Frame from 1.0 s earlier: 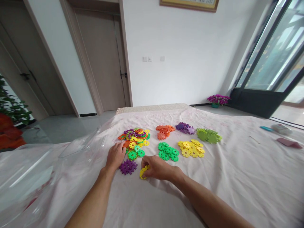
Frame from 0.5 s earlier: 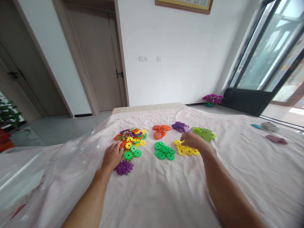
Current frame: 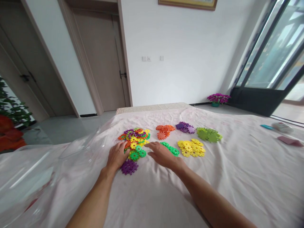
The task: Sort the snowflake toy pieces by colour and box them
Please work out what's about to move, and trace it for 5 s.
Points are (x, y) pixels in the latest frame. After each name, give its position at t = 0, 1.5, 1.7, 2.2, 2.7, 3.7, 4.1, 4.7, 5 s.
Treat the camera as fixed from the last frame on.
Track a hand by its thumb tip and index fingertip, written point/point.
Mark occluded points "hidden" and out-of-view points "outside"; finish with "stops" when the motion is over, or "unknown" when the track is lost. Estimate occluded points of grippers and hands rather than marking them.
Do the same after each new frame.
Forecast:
green snowflake pieces: (137, 154) (137, 154) (137, 154) (137, 154) (140, 154) (144, 151) (160, 143) hidden hidden
orange square piece: hidden hidden hidden hidden hidden hidden hidden (133, 150) (145, 153)
left hand: (128, 149)/(127, 142) (127, 149)/(127, 142) (127, 148)/(127, 142) (126, 147)/(127, 142) (137, 159)/(136, 152) (141, 152)/(141, 145) (139, 150)/(139, 144) (138, 147)/(138, 147) (142, 148)/(142, 150)
right hand: (150, 152)/(145, 147) (151, 150)/(146, 144) (145, 156)/(141, 146) (144, 154)/(141, 148) (143, 156)/(143, 153) (145, 152)/(144, 153) (161, 141)/(160, 143) (150, 149)/(147, 144) (148, 151)/(145, 150)

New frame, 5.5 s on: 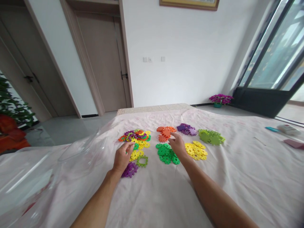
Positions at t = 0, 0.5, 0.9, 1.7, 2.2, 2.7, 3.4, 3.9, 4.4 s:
lime green square frame piece: (142, 161) (139, 161) (148, 151) (201, 134) hidden hidden hidden hidden hidden
purple square lattice piece: (130, 170) (130, 170) (130, 170) (130, 170) (130, 170) (130, 170) (139, 158) (157, 143) (185, 130)
left hand: (133, 146)/(135, 144) (128, 150)/(127, 145) (122, 146)/(124, 147) (122, 148)/(125, 144) (122, 149)/(126, 145) (120, 152)/(127, 146) (124, 148)/(128, 145) (127, 149)/(131, 147) (126, 149)/(130, 147)
right hand: (169, 138)/(168, 133) (141, 167)/(139, 159) (151, 150)/(149, 151) (201, 135)/(199, 131) (201, 134)/(198, 131) (137, 172)/(132, 163) (145, 156)/(143, 161) (160, 139)/(157, 139) (187, 132)/(184, 130)

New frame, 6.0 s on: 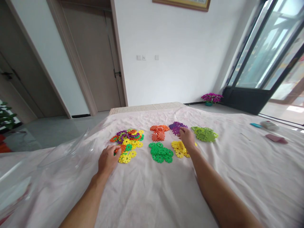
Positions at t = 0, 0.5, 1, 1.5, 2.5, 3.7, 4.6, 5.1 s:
orange square piece: (122, 149) (121, 149) (127, 148) (147, 145) (158, 134) hidden hidden hidden
pile of mixed-colour toy pieces: (128, 139) (128, 139) (128, 139) (128, 139) (128, 140) (126, 152) (132, 155) (126, 162)
left hand: (119, 149)/(120, 148) (122, 150)/(122, 147) (121, 147)/(124, 146) (126, 148)/(129, 148) (138, 139)/(138, 133) (120, 140)/(117, 136) (146, 139)/(146, 134) (133, 138)/(132, 142)
right hand: (181, 131)/(178, 129) (170, 133)/(166, 130) (147, 147)/(143, 144) (150, 142)/(148, 141) (146, 155)/(146, 151) (140, 158)/(136, 149) (145, 153)/(143, 154) (149, 152)/(144, 150)

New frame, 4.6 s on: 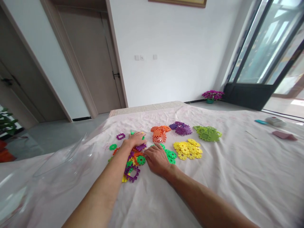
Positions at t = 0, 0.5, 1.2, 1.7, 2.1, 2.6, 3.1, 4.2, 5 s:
pile of mixed-colour toy pieces: (133, 158) (127, 167) (126, 167) stops
green snowflake piece: hidden (140, 151) (140, 151) (138, 155) (144, 149) (156, 146) hidden hidden hidden
left hand: (147, 141)/(146, 136) (133, 141)/(132, 145) (125, 145)/(127, 146) (114, 151)/(117, 150) stops
right hand: (146, 157)/(144, 157) (150, 155)/(145, 153) (149, 154)/(143, 150) (142, 156)/(141, 155) (148, 147)/(149, 150) (162, 141)/(160, 144) (158, 142)/(156, 144) (144, 162)/(142, 161) (140, 168)/(138, 168)

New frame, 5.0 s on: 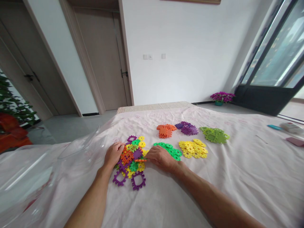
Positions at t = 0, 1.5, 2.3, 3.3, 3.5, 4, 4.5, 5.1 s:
orange square frame piece: (141, 161) (144, 168) stops
yellow snowflake piece: hidden (148, 155) (148, 155) (147, 155) (148, 154) (171, 139) (184, 141) hidden
right hand: (147, 161)/(145, 161) (158, 144)/(158, 145) (152, 154)/(148, 151) (150, 155)/(149, 156) (151, 153)/(150, 155) (173, 135)/(170, 137) (185, 137)/(182, 138) (181, 142)/(177, 142)

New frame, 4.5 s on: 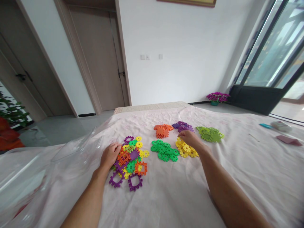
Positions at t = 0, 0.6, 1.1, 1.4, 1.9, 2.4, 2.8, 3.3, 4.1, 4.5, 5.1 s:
pile of yellow snowflake pieces: (187, 148) (187, 148) (192, 147) stops
pile of green snowflake pieces: (165, 151) (165, 151) (165, 151) (165, 151) (165, 151) (165, 151) (161, 148) (159, 145) (162, 142) stops
yellow snowflake piece: (145, 154) (145, 154) (145, 154) (145, 154) (145, 154) (145, 154) (145, 154) (145, 154) (145, 154) (145, 154) (168, 138)
right hand: (181, 137)/(178, 138) (178, 142)/(174, 141) (173, 140)/(174, 141) (176, 140)/(176, 141) (163, 137)/(165, 126) (158, 132)/(162, 122) (159, 147)/(162, 132) (153, 150)/(155, 139) (153, 146)/(150, 144) (146, 156)/(144, 151) (171, 135)/(168, 135)

